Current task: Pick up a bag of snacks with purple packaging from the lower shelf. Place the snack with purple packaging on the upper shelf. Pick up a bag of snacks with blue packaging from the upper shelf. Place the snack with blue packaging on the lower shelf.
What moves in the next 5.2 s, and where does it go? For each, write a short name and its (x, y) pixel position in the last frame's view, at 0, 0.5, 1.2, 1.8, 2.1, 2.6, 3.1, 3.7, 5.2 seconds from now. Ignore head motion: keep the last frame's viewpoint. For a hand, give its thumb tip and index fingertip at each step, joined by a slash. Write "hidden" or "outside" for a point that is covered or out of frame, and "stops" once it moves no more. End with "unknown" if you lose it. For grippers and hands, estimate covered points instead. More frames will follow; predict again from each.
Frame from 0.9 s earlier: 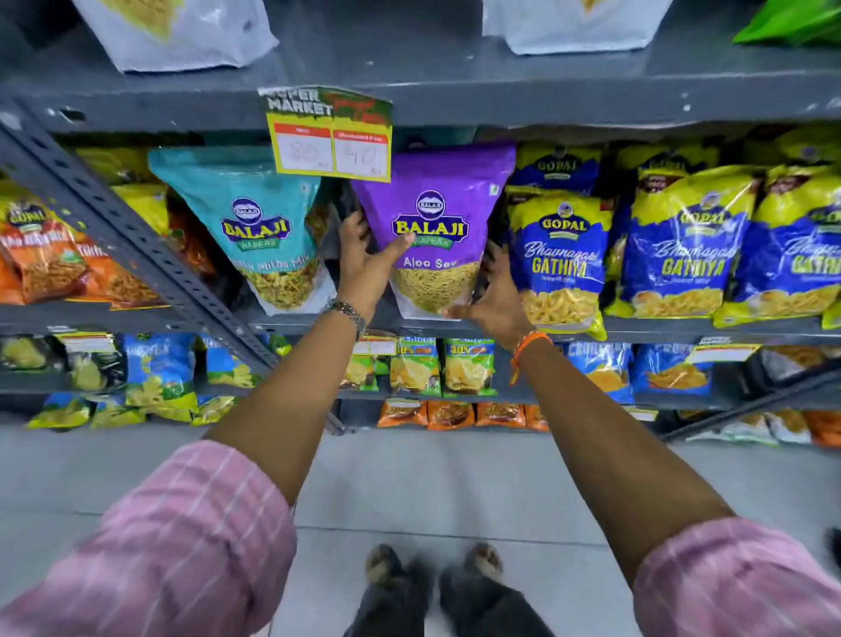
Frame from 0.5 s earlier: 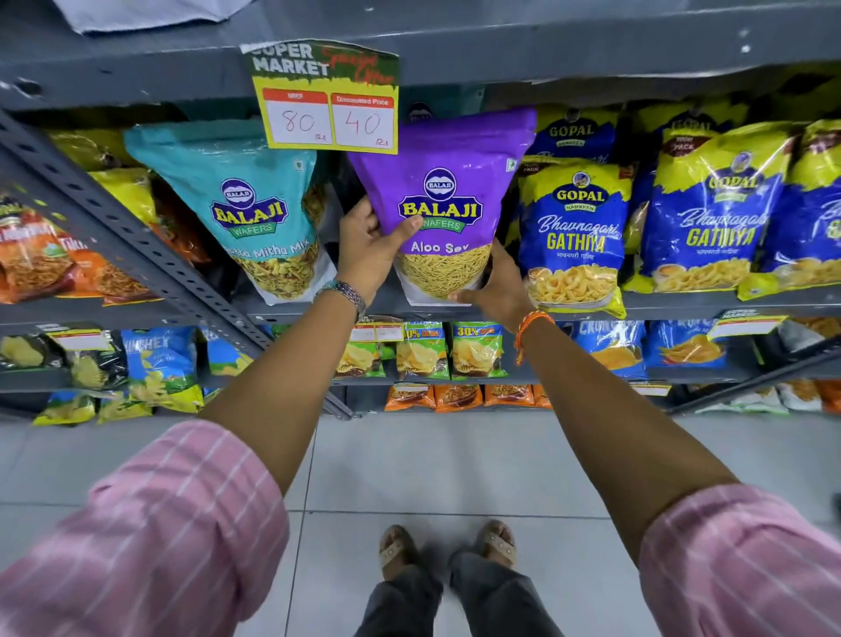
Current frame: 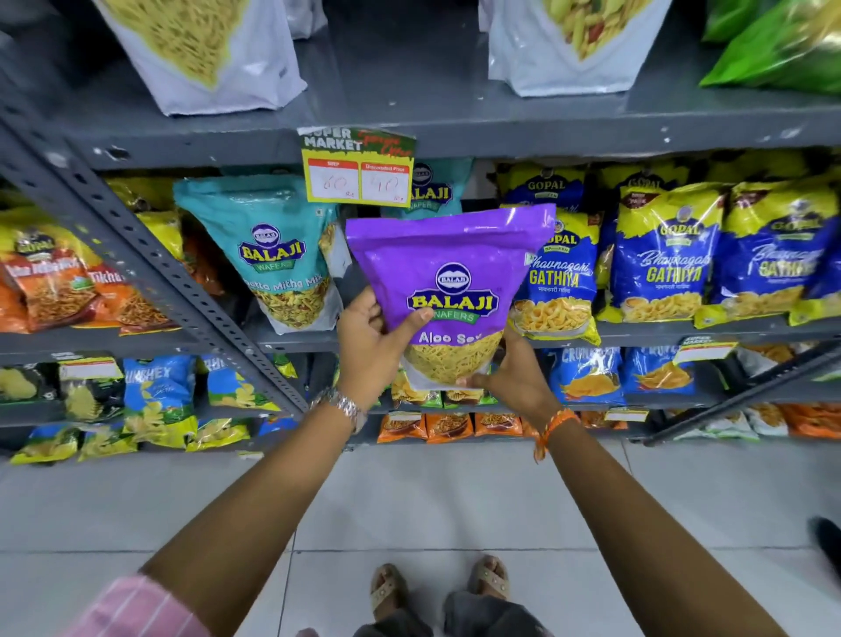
purple Balaji Aloo Sev bag: (451, 296) (412, 17) outside outside outside stops
teal-blue Balaji Khatta Mitha bag: (576, 39) (576, 39) (576, 39) (576, 39) (576, 39) outside outside outside (422, 247)
left hand: (426, 314)/(409, 289) outside outside outside outside outside outside outside (413, 257)/(394, 228)
right hand: (453, 381)/(471, 326) (458, 288)/(491, 170) (387, 70)/outside (390, 67)/outside outside (594, 66)/outside (661, 58)/outside (681, 229)/(736, 105) (434, 318)/(449, 273)

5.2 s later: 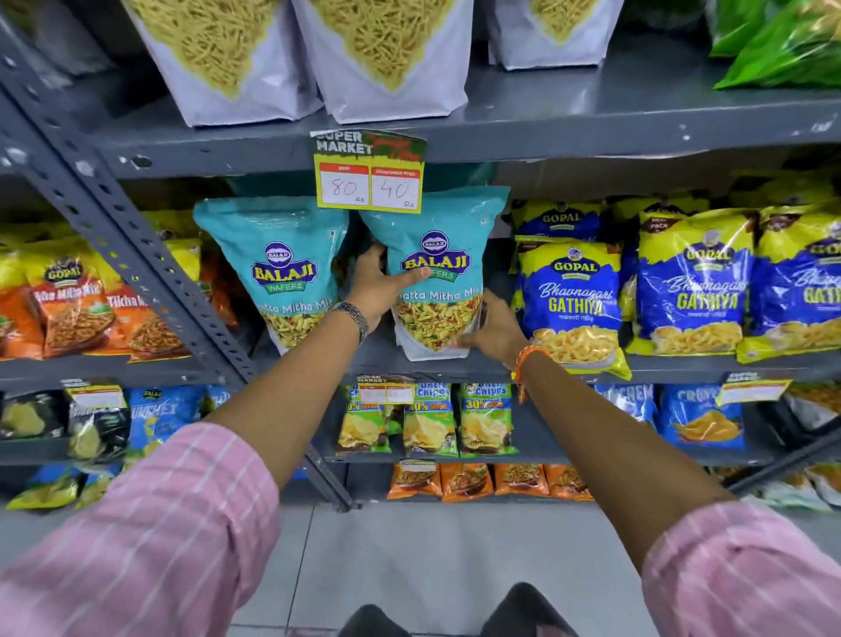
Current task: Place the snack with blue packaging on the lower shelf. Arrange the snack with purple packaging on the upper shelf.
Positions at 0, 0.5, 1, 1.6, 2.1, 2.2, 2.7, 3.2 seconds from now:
purple Balaji Aloo Sev bag: (388, 46) (388, 46) (388, 46) (402, 28) outside outside (560, 20) (551, 11)
left hand: (426, 278)/(406, 250) (433, 291)/(397, 259) (333, 162)/(314, 117) (359, 77)/(318, 23) (462, 49)/outside (493, 49)/outside (556, 64)/outside (535, 71)/outside
right hand: (448, 345)/(463, 300) (454, 348)/(479, 298) (506, 80)/(570, 13) (420, 65)/outside (536, 26)/outside (566, 30)/outside (625, 51)/outside (628, 56)/outside

